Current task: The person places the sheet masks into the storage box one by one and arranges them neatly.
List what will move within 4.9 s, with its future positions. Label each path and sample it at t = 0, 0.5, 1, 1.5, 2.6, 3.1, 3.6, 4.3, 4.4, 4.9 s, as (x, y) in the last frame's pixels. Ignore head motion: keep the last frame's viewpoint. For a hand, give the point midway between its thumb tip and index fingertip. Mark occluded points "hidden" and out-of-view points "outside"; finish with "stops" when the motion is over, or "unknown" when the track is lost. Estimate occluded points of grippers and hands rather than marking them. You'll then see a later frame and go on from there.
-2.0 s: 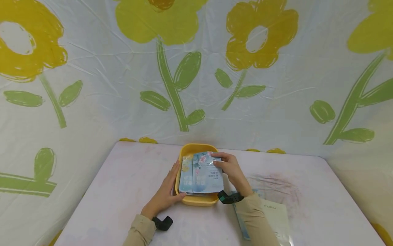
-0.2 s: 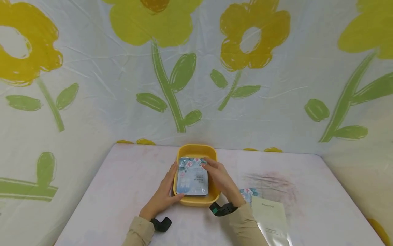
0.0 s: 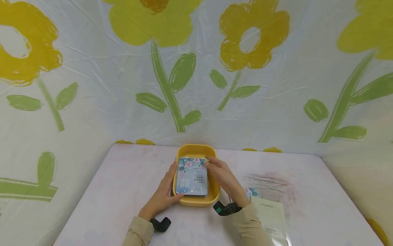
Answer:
pale green foil sheet mask packet: (272, 222) (272, 222) (272, 222) (272, 222) (270, 222) (265, 223) (260, 217) (251, 198) (248, 193) (225, 173)
right hand: (212, 160) (234, 157) (262, 170) (279, 197) (277, 203) (275, 203) (271, 196) (262, 176) (260, 172) (239, 154)

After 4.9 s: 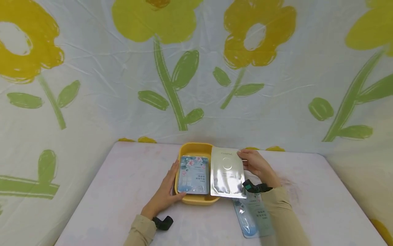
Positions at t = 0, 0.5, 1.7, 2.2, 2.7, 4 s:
pale green foil sheet mask packet: (228, 172) (202, 167) (194, 172) stops
right hand: (242, 154) (217, 150) (219, 151) (242, 148) (264, 163) (260, 201)

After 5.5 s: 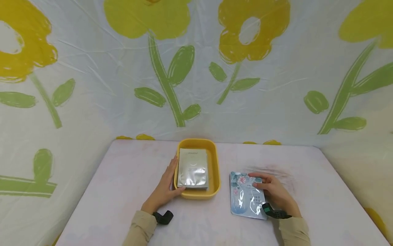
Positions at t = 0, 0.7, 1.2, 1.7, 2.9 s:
blue floral sheet mask packet: (247, 195) (237, 172) (213, 160) (194, 165) (193, 167)
right hand: (256, 180) (247, 158) (224, 146) (206, 152) (207, 153)

